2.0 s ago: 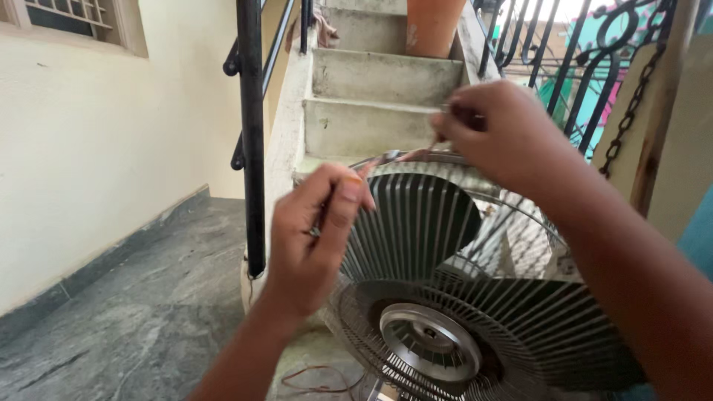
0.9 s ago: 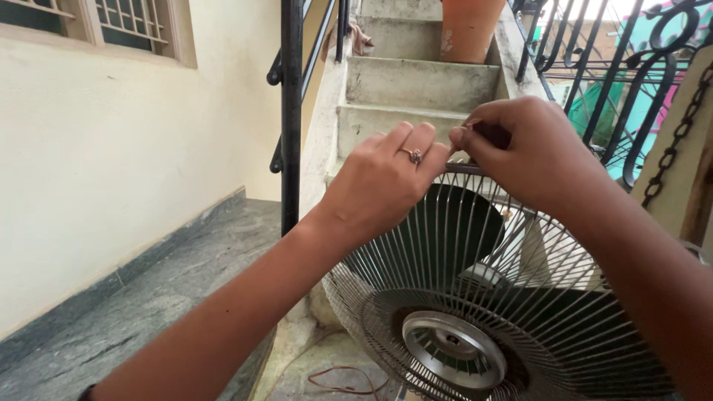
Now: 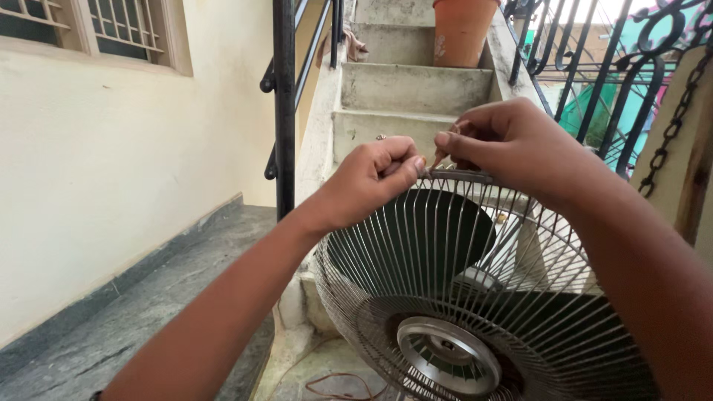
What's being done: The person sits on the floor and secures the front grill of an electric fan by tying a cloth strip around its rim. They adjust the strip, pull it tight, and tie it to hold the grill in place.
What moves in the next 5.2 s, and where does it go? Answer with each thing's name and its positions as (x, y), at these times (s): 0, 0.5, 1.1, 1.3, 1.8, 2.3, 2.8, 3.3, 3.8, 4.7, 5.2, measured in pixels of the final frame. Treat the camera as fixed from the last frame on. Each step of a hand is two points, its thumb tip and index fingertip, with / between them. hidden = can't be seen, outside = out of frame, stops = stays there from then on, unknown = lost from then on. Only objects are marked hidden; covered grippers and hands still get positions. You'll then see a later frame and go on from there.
left hand: (422, 165)/(411, 181) (429, 142)/(428, 165) (432, 178)/(422, 171) (418, 170)/(422, 163) (419, 156)/(419, 152) (422, 157)/(417, 158) (429, 163)/(413, 164) (438, 162)/(428, 167) (435, 167)/(416, 181) (436, 161)/(422, 179) (433, 164)/(431, 171)
right hand: (440, 146)/(453, 161) (446, 157)/(438, 151) (448, 127)/(450, 125) (447, 168)/(449, 157) (448, 165)/(444, 162) (438, 178)/(454, 165) (421, 144)/(442, 160) (429, 134)/(450, 138) (424, 138)/(452, 144) (425, 137)/(452, 144) (422, 137)/(442, 139)

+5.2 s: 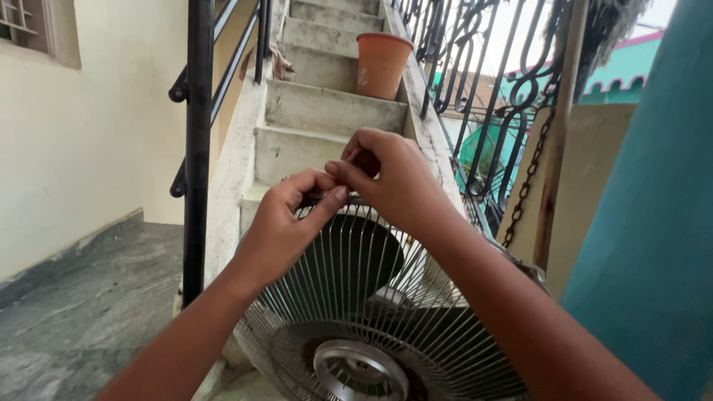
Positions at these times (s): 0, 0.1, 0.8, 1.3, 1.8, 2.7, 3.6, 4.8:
pinkish-brown cloth strip: (340, 187) (341, 188) (346, 191) (333, 182) (327, 184) (324, 192) (349, 180) (323, 214)
left hand: (342, 196)/(343, 202) (344, 196)/(344, 201) (335, 197)/(346, 182) (332, 191)/(343, 178) (328, 196)/(331, 182) (331, 183)/(343, 185) (343, 185)/(345, 178) (322, 197)/(335, 177)
right hand: (335, 169)/(353, 173) (334, 170)/(352, 171) (333, 201)/(340, 157) (343, 191)/(343, 169) (342, 192)/(350, 197) (323, 202)/(336, 195) (358, 175)/(347, 158) (342, 208)/(343, 212)

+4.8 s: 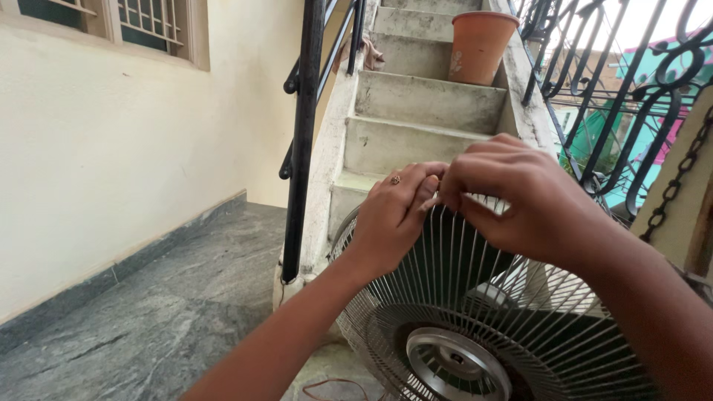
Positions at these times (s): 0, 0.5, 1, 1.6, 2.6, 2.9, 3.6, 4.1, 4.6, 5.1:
pinkish-brown cloth strip: (432, 202) (388, 254) (483, 154) (473, 176) (458, 181) (463, 178) (463, 184) (466, 190) (462, 186) (456, 186)
left hand: (436, 184)/(445, 164) (437, 198)/(442, 181) (430, 188)/(439, 171) (428, 196)/(438, 180) (421, 206)/(436, 180) unknown
right hand: (453, 197)/(456, 200) (399, 232)/(393, 224) (494, 152)/(486, 146) (483, 174)/(471, 169) (471, 180)/(455, 179) (469, 176)/(461, 170) (476, 183)/(458, 183) (478, 170)/(459, 165) (465, 175)/(452, 176) (484, 176)/(466, 164)

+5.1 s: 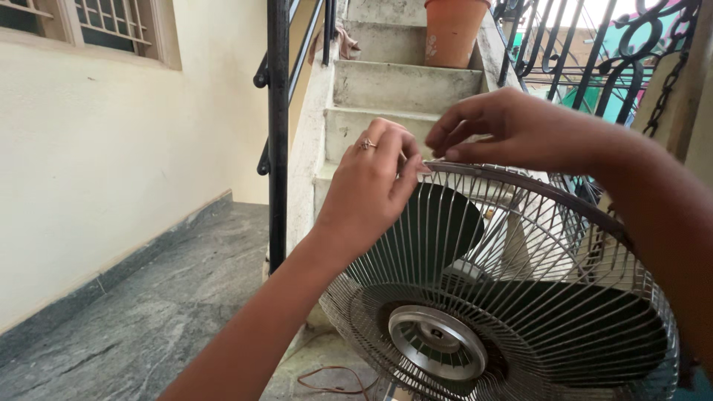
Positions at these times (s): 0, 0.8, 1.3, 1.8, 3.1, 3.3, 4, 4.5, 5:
pinkish-brown cloth strip: (424, 169) (439, 154) (423, 155) (428, 144) (411, 151) (413, 153) (417, 156) (430, 158) (419, 158)
left hand: (419, 162)/(409, 156) (429, 163)/(413, 161) (421, 127)/(418, 135) (423, 159)/(424, 153) (411, 143)/(406, 166) (419, 145)/(427, 150) (416, 167)/(409, 158) (412, 168)/(417, 161) (414, 159)/(412, 158)
right hand: (453, 158)/(436, 147) (450, 136)/(450, 138) (442, 123)/(437, 123) (428, 139)/(435, 149) (419, 162)/(423, 159) (412, 172)/(420, 165) (424, 138)/(424, 147) (422, 143)/(422, 153) (436, 149)/(429, 121)

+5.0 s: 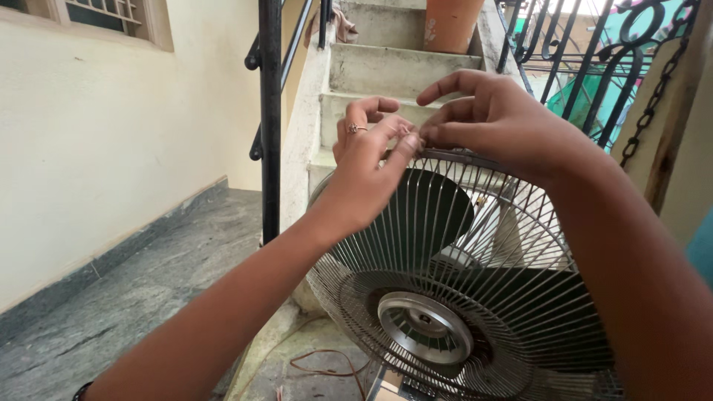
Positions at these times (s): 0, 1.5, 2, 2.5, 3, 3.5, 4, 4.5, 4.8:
pinkish-brown cloth strip: (418, 141) (418, 148) (422, 145) (416, 152) (424, 146) (432, 147) (424, 142) (415, 149) (396, 154)
left hand: (412, 142)/(410, 142) (406, 174)/(404, 166) (404, 158)/(402, 151) (407, 160)/(397, 153) (434, 163)/(407, 158) (428, 163)/(425, 162) (418, 135)/(416, 124) (410, 127)/(417, 127) (410, 123)/(412, 124)
right hand: (435, 133)/(428, 104) (429, 126)/(447, 133) (432, 127)/(447, 137) (421, 145)/(437, 152) (434, 129)/(438, 142) (431, 126)/(441, 142) (430, 124)/(430, 119) (404, 177)/(412, 144) (412, 164)/(408, 153)

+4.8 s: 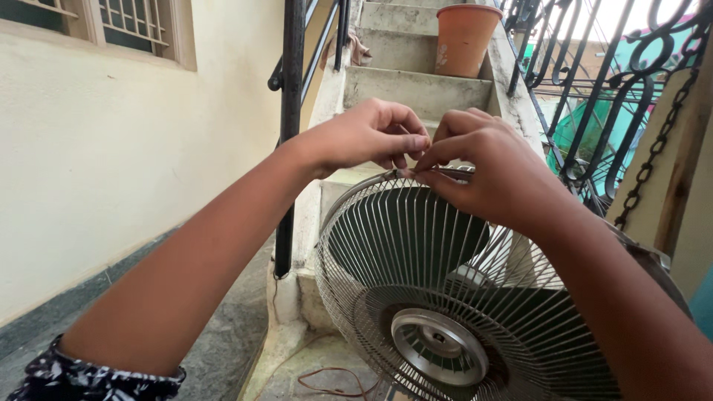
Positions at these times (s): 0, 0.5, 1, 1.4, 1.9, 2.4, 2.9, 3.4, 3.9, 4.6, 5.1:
pinkish-brown cloth strip: (408, 170) (421, 159) (434, 161) (435, 162) (434, 157) (438, 160) (432, 162) (434, 162) (439, 155) (439, 160) (439, 163)
left hand: (421, 141)/(423, 143) (416, 151)/(430, 149) (428, 159)/(429, 167) (428, 154)/(437, 153) (430, 163)/(424, 152) (425, 165)/(427, 160) (427, 155)/(428, 156) (432, 160)/(440, 167) (436, 154)/(448, 168) (434, 154)/(457, 170) (434, 149)/(433, 156)
right hand: (423, 180)/(419, 169) (433, 168)/(427, 157) (441, 160)/(435, 154) (447, 151)/(448, 147) (447, 143)/(458, 135) (437, 148)/(448, 138) (454, 122)/(459, 108) (442, 164)/(454, 156) (441, 163)/(449, 159) (439, 168)/(459, 159) (457, 171)/(473, 179)

